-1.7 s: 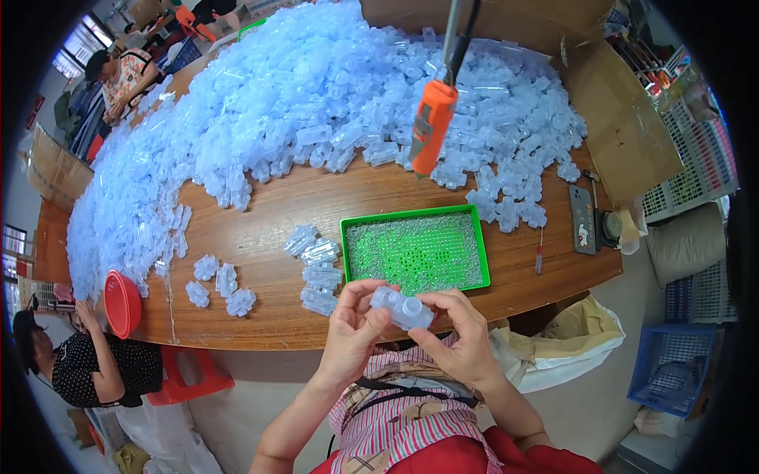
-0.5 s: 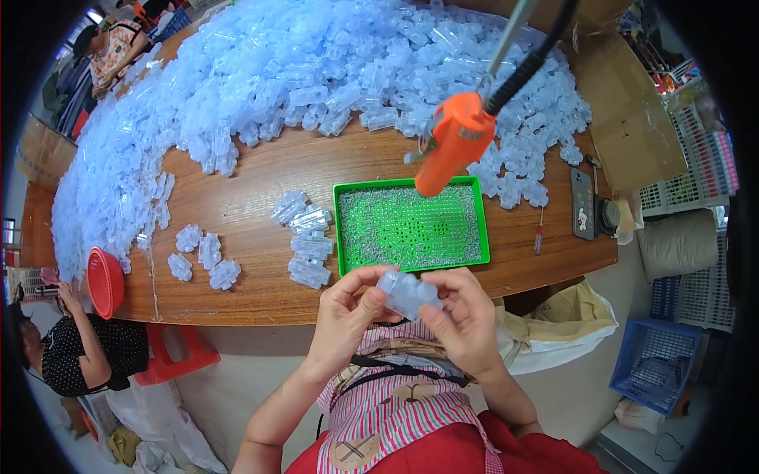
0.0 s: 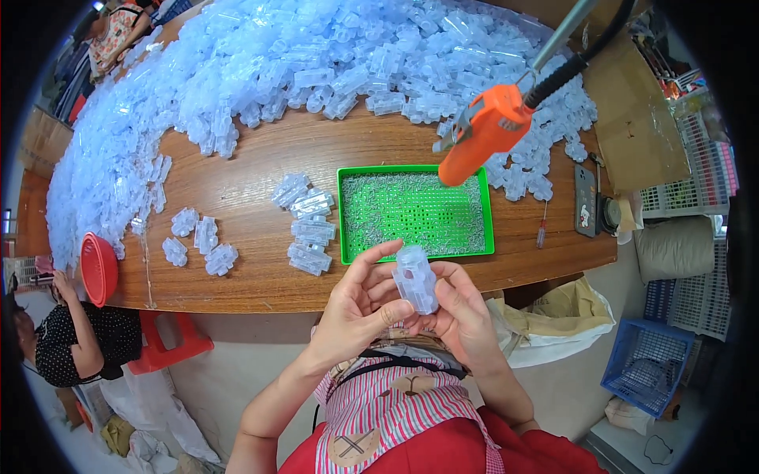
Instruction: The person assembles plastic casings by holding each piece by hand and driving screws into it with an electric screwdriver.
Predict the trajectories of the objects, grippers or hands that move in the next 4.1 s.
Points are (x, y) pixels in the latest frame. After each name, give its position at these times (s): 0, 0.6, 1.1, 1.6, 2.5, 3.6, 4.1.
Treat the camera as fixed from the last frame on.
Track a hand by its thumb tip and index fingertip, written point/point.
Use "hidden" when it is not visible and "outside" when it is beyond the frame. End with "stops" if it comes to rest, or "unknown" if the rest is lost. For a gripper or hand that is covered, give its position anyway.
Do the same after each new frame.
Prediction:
translucent blue plastic casing: (416, 280) (411, 285) (416, 286) (325, 302) (378, 323) hidden hidden
bunch of translucent blue plastic casings: (307, 224) (307, 224) (307, 224) (314, 219) (297, 215) (245, 217) (343, 277)
left hand: (413, 308)/(398, 244) (415, 311)/(408, 258) (401, 306)/(382, 243) (323, 232)/(325, 185) (294, 249)/(304, 207) (254, 208)/(241, 188) (337, 301)/(327, 245)
right hand: (445, 284)/(424, 271) (424, 303)/(427, 264) (420, 286)/(412, 256) (327, 306)/(326, 282) (386, 345)/(386, 305) (309, 291)/(312, 258) (378, 258)/(339, 226)

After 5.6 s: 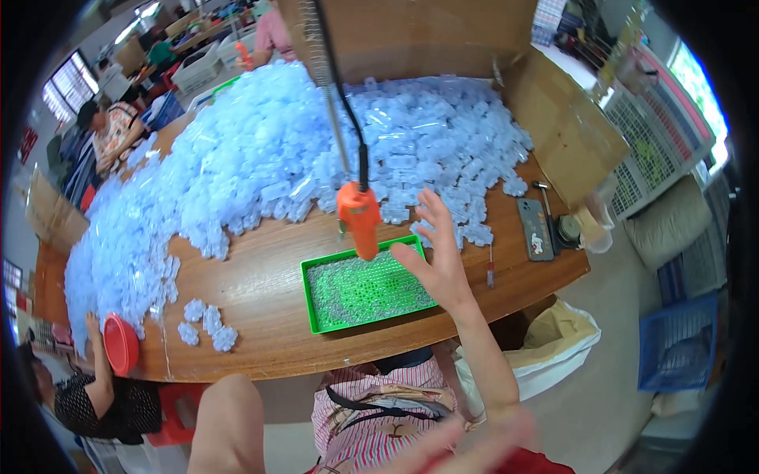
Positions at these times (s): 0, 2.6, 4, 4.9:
orange electric screwdriver: (359, 218) (397, 208) (356, 204) (346, 183)
right hand: (395, 249)/(427, 194) (442, 159)/(389, 157) (332, 202)/(347, 189) (333, 237)/(355, 191)

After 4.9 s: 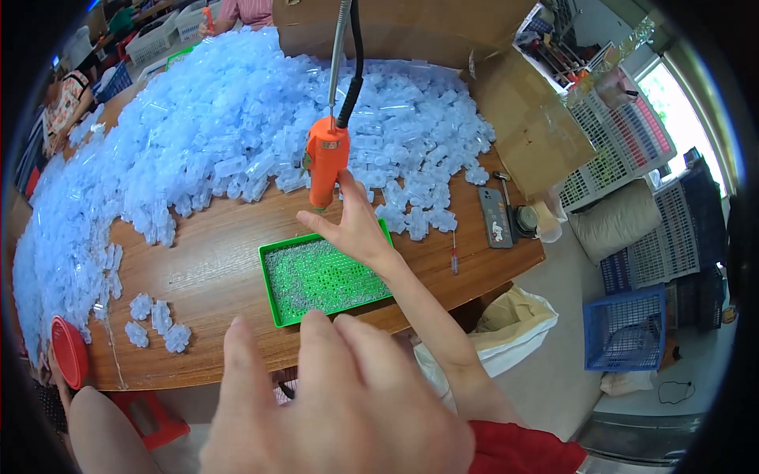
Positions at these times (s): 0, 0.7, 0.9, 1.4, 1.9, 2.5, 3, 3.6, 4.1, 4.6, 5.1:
orange electric screwdriver: (326, 160) (326, 160) (326, 160) (326, 160) (326, 160) (326, 160) (326, 160) (336, 162) (358, 221) (348, 241) (344, 243)
translucent blue plastic casing: (177, 339) (177, 339) (177, 339) (177, 339) (248, 357) (326, 336) (330, 346) (338, 334) (333, 322) stops
left hand: (353, 384)/(409, 341) (191, 403)/(247, 353) (146, 443)/(158, 396) (174, 357)/(148, 344) (257, 370)/(238, 349) (315, 353)/(305, 335) (314, 334)/(324, 331) (338, 333)/(351, 316) (332, 321)/(334, 296) stops
right hand: (306, 217)/(331, 167) (353, 251)/(397, 189) (368, 254)/(404, 197) (380, 280)/(378, 258) (319, 370)/(313, 340) (342, 338)/(340, 320) (344, 338)/(339, 324) (338, 178)/(344, 138) (349, 220)/(337, 215) (340, 245)/(332, 232) (338, 246)/(329, 235)

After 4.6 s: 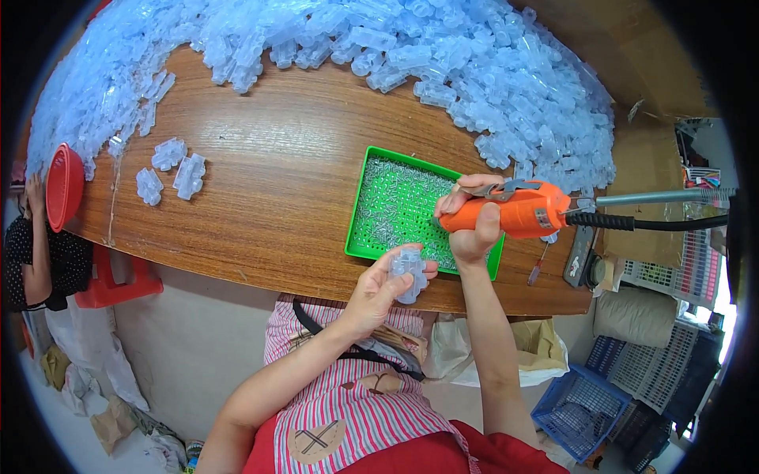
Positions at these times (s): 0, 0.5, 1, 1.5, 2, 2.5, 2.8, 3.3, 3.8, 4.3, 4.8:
orange electric screwdriver: (506, 211) (504, 212) (544, 257) (530, 296) (518, 302) (510, 217) (489, 208) (488, 212) (527, 302) (509, 308) (537, 253)
translucent blue plastic casing: (408, 275) (408, 275) (408, 275) (410, 274) (410, 275) (408, 281) (395, 276) (399, 272) (400, 271) (395, 272) (395, 283)
left hand: (412, 273)/(419, 246) (413, 274)/(418, 245) (413, 274)/(418, 246) (414, 275)/(419, 248) (415, 278)/(419, 248) (412, 282)/(417, 256) (405, 282)/(405, 248) (404, 272)/(401, 240) (407, 273)/(403, 242) (403, 277)/(401, 245) (402, 287)/(398, 264)
right hand: (486, 206)/(469, 180) (488, 208)/(465, 182) (547, 269)/(505, 205) (527, 318)/(477, 239) (494, 321)/(457, 253) (503, 222)/(465, 180) (475, 214)/(446, 179) (474, 218)/(446, 182) (536, 344)/(477, 251) (480, 331)/(439, 266) (550, 277)/(490, 209)

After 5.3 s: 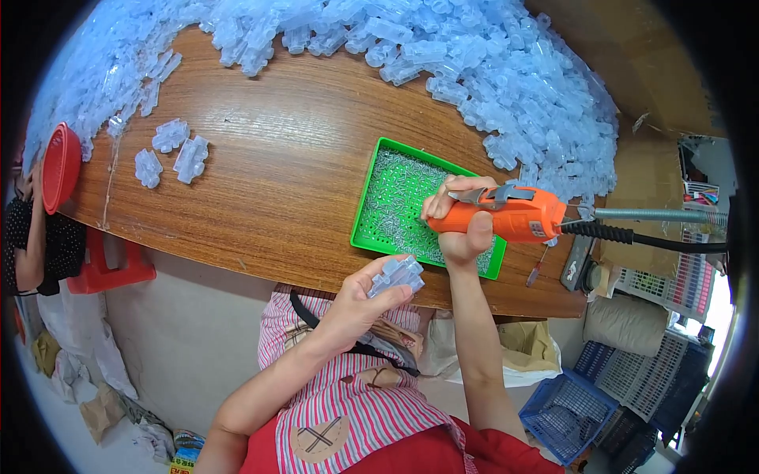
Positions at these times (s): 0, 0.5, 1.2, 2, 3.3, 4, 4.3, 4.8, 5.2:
orange electric screwdriver: (498, 216) (543, 263) (528, 304) (581, 278) (506, 224) (501, 218) (553, 275) (532, 293) (519, 298)
translucent blue plastic casing: (396, 277) (398, 266) (401, 267) (360, 233) (270, 164) stops
translucent blue plastic casing: (191, 159) (191, 159) (191, 159) (191, 159) (396, 290) (403, 272) stops
left hand: (408, 289)/(405, 259) (410, 273)/(407, 240) (413, 276)/(412, 245) (373, 240)/(356, 213) (410, 287)/(408, 268) (413, 271)/(414, 241) stops
right hand: (488, 221)/(455, 184) (553, 290)/(505, 213) (513, 333)/(468, 255) (612, 305)/(565, 230) (496, 227)/(463, 185) (486, 221)/(460, 187) (560, 310)/(516, 225) (529, 323)/(476, 242) (497, 330)/(454, 254)

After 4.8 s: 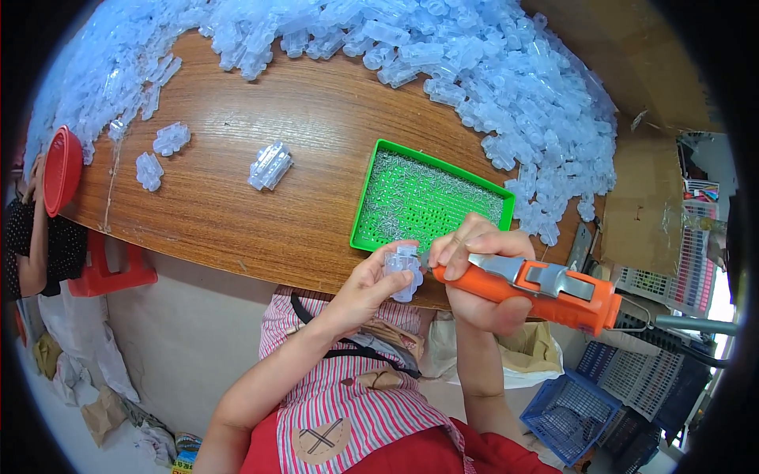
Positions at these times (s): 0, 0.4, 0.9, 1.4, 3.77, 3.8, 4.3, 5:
orange electric screwdriver: (531, 290) (518, 295) (514, 220) (495, 206) (509, 214) (509, 213) (504, 213) (572, 254)
translucent blue plastic casing: (403, 273) (402, 274) (399, 277) (395, 275) (406, 271) (406, 271) (406, 268) (422, 266)
left hand: (410, 273)/(414, 244) (411, 276)/(412, 244) (406, 280)/(398, 251) (401, 277)/(403, 252) (417, 276)/(413, 245) (419, 276)/(415, 243) (416, 271)/(416, 243) (431, 282)/(433, 249)
right hand: (528, 320)/(474, 240) (496, 327)/(452, 253) (509, 228)/(466, 182) (483, 210)/(449, 176) (499, 218)/(465, 183) (499, 218)/(466, 184) (494, 218)/(462, 187) (586, 280)/(539, 209)

